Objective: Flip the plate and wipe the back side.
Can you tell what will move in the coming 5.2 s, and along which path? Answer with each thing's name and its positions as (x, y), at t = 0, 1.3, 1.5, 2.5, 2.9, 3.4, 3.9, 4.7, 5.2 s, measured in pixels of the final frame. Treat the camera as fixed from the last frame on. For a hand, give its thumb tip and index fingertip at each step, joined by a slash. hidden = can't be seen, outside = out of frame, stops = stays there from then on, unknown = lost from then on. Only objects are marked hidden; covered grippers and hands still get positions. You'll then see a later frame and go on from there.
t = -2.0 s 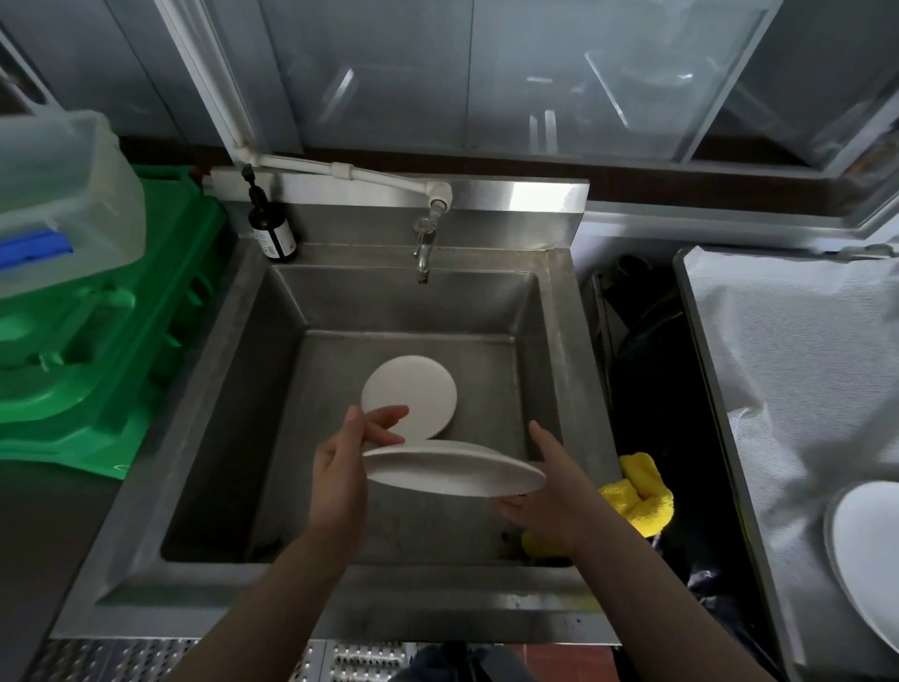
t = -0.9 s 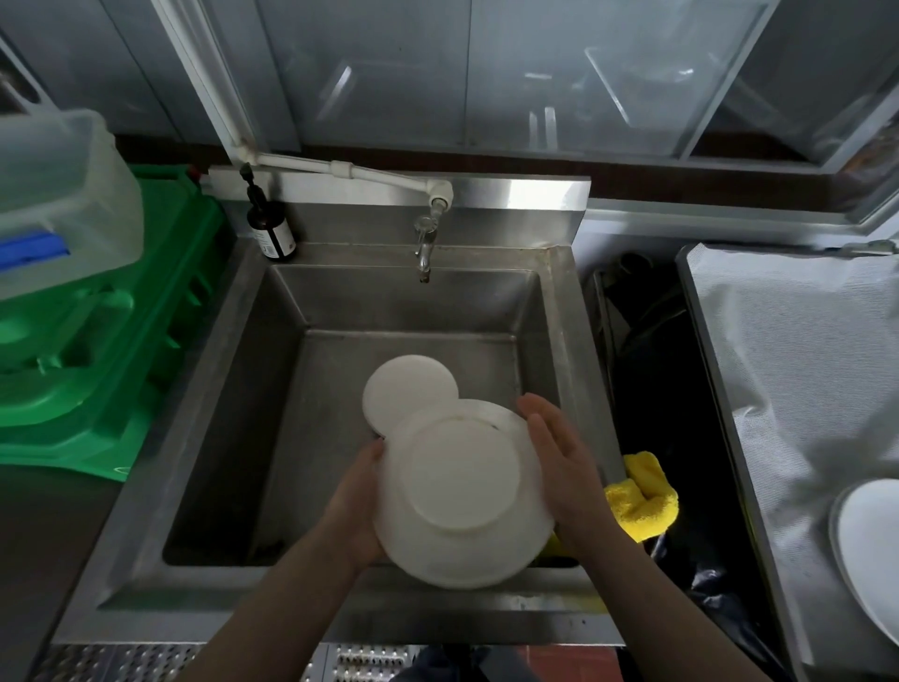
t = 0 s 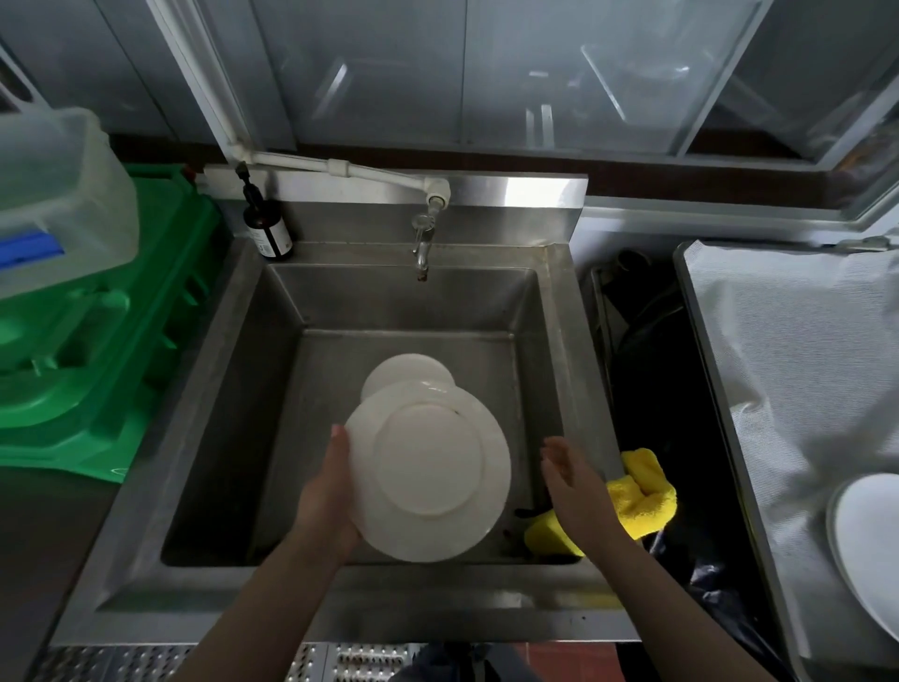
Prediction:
white round plate: (427, 470) (401, 488) (399, 488) (440, 496) (436, 493) (443, 494) (440, 523) (443, 506) (441, 492)
yellow and black cloth: (628, 503) (618, 510) (609, 511) (540, 484) (531, 494) (528, 488) (506, 456) (510, 471) (517, 498)
left hand: (344, 422)/(376, 440) (315, 441)/(347, 467) (318, 443)/(351, 468) (359, 440)/(391, 455) (359, 440)/(392, 453) (387, 438)/(412, 453) (406, 447)/(429, 468) (401, 450)/(425, 467) (388, 438)/(417, 449)
right hand: (543, 460)/(538, 442) (545, 525)/(536, 509) (540, 514)/(517, 478) (529, 429)/(543, 430) (512, 442)/(513, 418) (510, 419)/(501, 398) (442, 433)/(433, 414) (505, 436)/(498, 416) (516, 450)/(509, 447)

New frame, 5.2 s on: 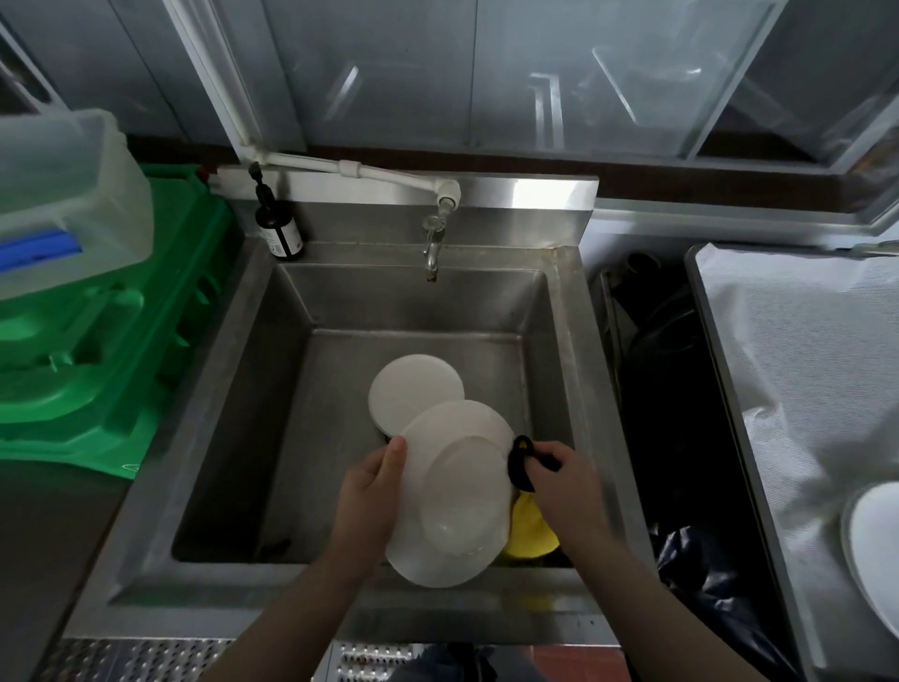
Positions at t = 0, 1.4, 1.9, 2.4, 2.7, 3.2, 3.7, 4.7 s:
white round plate: (451, 492) (440, 533) (451, 506) (451, 487) (450, 479) (447, 465) (464, 436) (450, 457)
yellow and black cloth: (527, 499) (442, 454) (490, 469) (521, 487) (524, 495) (484, 464) (446, 450) (502, 460)
left hand: (398, 437)/(426, 449) (400, 437)/(434, 465) (402, 443)/(429, 463) (381, 434)/(411, 441) (375, 433)/(409, 441) (397, 430)/(425, 440) (405, 432)/(432, 444) (387, 418)/(414, 447)
right hand: (525, 452)/(518, 449) (421, 460)/(422, 426) (475, 445)/(473, 432) (517, 451)/(515, 437) (521, 452)/(519, 442) (481, 437)/(479, 422) (443, 442)/(440, 429) (501, 437)/(497, 422)

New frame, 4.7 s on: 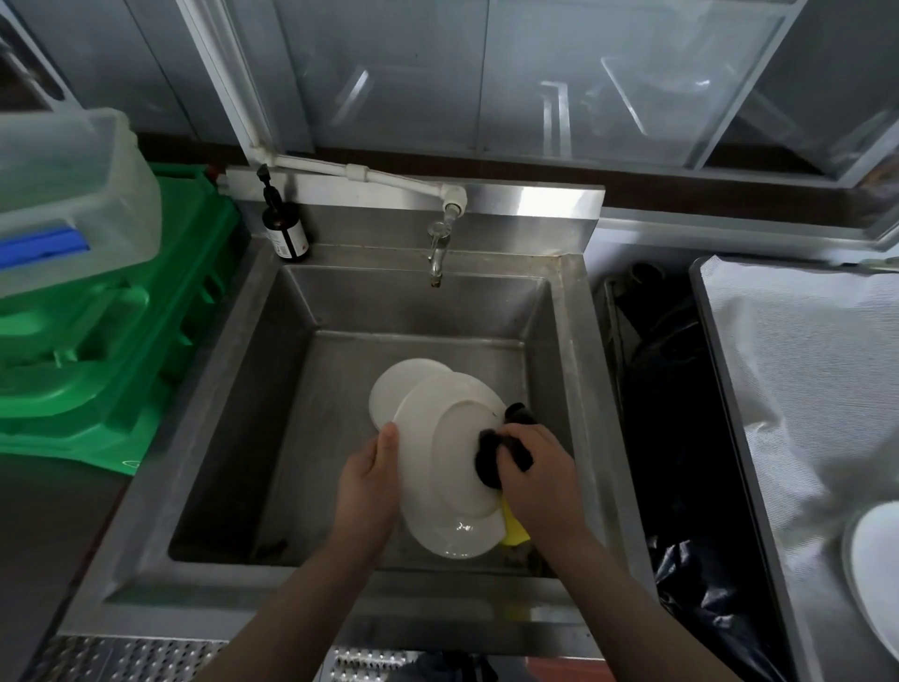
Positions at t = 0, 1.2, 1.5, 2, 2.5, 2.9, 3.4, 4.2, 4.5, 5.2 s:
white round plate: (449, 464) (458, 463) (450, 457) (454, 443) (453, 443) (454, 449) (456, 453) (447, 444) (441, 443) (436, 436)
yellow and black cloth: (501, 468) (509, 484) (471, 487) (431, 498) (470, 488) (515, 474) (531, 517) (476, 489) (449, 492) (459, 499)
left hand: (388, 424)/(413, 454) (410, 437)/(431, 449) (408, 440)/(430, 451) (394, 438)/(419, 447) (388, 437)/(414, 441) (391, 438)/(415, 440) (389, 439)/(413, 434) (385, 441)/(410, 440) (375, 443)/(401, 441) (368, 441)/(395, 438)
right hand: (501, 446)/(497, 431) (504, 446)/(501, 437) (462, 452)/(460, 444) (418, 509)/(413, 496) (461, 467)/(457, 454) (515, 454)/(510, 439) (546, 455)/(542, 448) (472, 468)/(469, 457) (442, 474)/(439, 466) (453, 490)/(449, 481)

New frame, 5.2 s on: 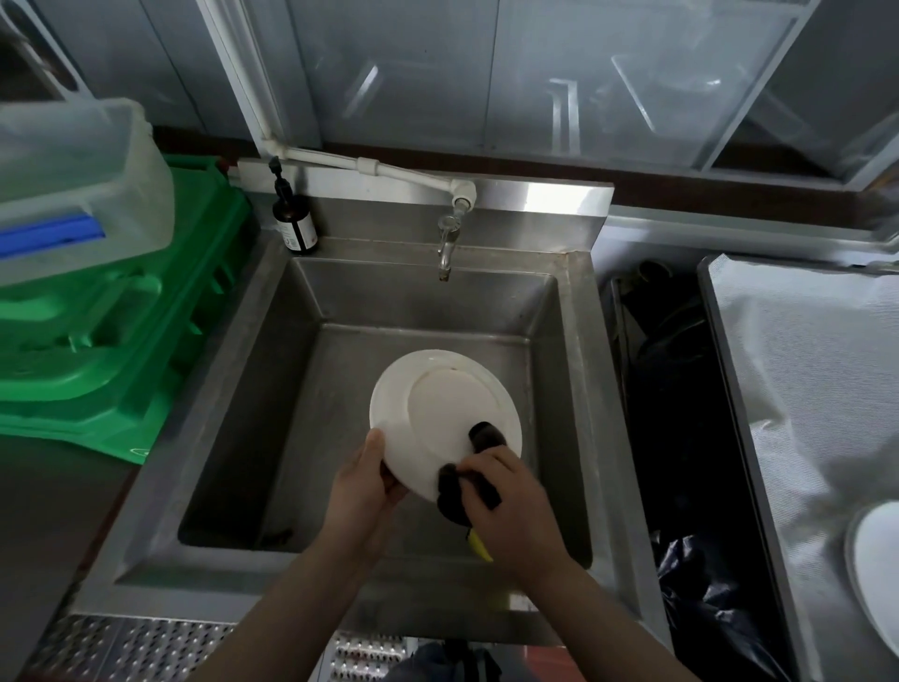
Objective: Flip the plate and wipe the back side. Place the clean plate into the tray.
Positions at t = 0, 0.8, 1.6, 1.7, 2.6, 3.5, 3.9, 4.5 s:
white round plate: (444, 426) (439, 441) (436, 436) (435, 437) (455, 461) (473, 473) stops
yellow and black cloth: (466, 488) (507, 492) (456, 505) (457, 505) (597, 500) (608, 506) (607, 507) (649, 500)
left hand: (377, 430)/(403, 428) (374, 445)/(393, 439) (374, 449)/(395, 446) (374, 450)/(393, 447) (376, 423)/(406, 436) (393, 425)/(422, 442) stops
right hand: (460, 479)/(456, 470) (511, 463)/(509, 451) (450, 494)/(450, 487) (451, 495)/(448, 488) (623, 434)/(628, 425) (641, 470)/(647, 453) (641, 486)/(641, 477) (553, 438)/(543, 443)

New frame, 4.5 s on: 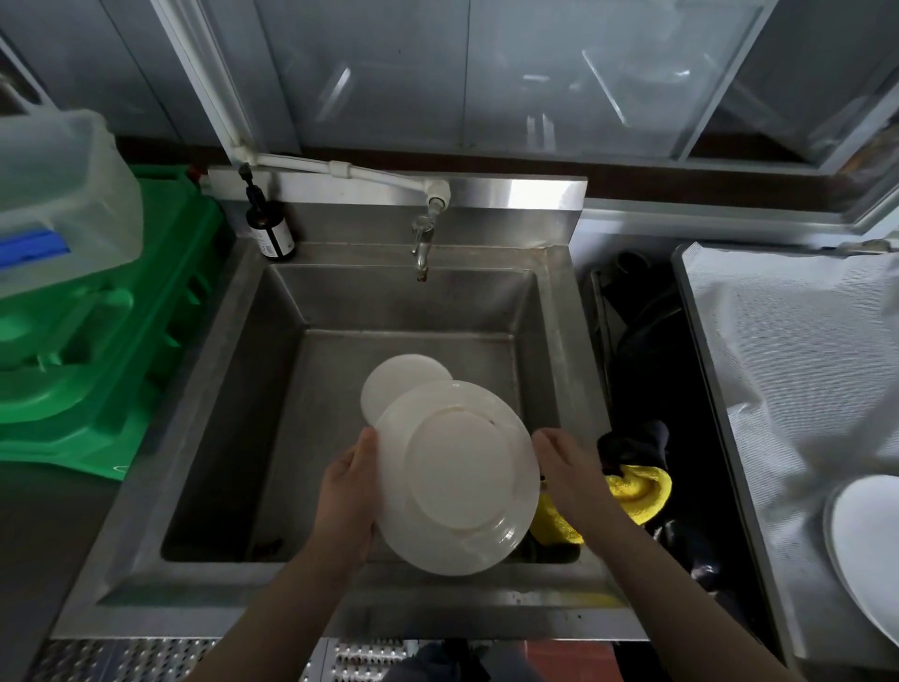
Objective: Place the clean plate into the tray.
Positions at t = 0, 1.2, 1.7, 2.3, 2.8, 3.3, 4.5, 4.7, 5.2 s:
white round plate: (457, 477) (461, 471) (460, 464) (466, 469) (565, 472) (752, 512) outside stops
left hand: (373, 428)/(403, 441) (397, 440)/(398, 404) (380, 444)/(393, 410) (384, 443)/(415, 420) (506, 446)/(528, 429) (724, 515)/(739, 474) outside/(893, 528) outside outside/(877, 534)
right hand: (534, 433)/(524, 438) (526, 418)/(519, 419) (542, 415)/(531, 402) (547, 446)/(533, 443) (663, 464)/(648, 473) outside/(864, 499) outside stops

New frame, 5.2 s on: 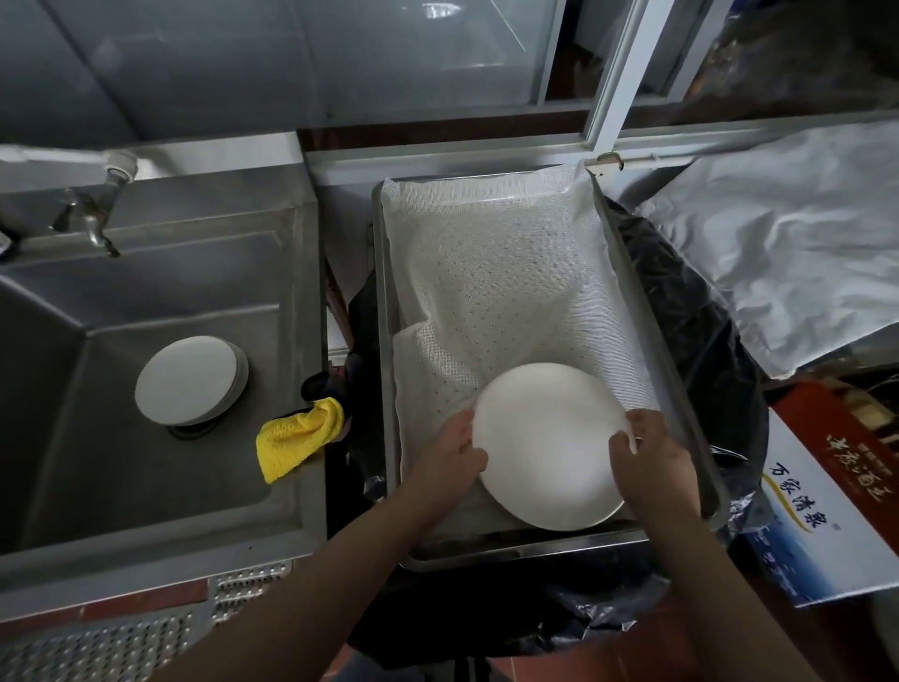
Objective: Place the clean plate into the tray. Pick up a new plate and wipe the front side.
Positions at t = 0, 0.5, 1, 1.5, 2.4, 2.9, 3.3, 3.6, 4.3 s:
white round plate: (185, 380) (185, 380) (185, 380) (185, 380) (185, 380) (191, 381) (198, 383) (200, 386) (193, 401)
left hand: (487, 457)/(483, 416) (485, 458)/(493, 424) (341, 433)/(369, 418) (150, 418)/(169, 410) (117, 405)/(123, 406) (143, 405)/(143, 411) (147, 408)/(148, 413) (146, 405)/(146, 414) (147, 426)/(145, 434)
right hand: (622, 434)/(627, 415) (607, 437)/(612, 414) (450, 401)/(442, 392) (273, 399)/(250, 397) (219, 378)/(212, 386) (220, 378)/(225, 376) (232, 370)/(235, 371) (237, 377)/(238, 381) (230, 387)/(223, 395)

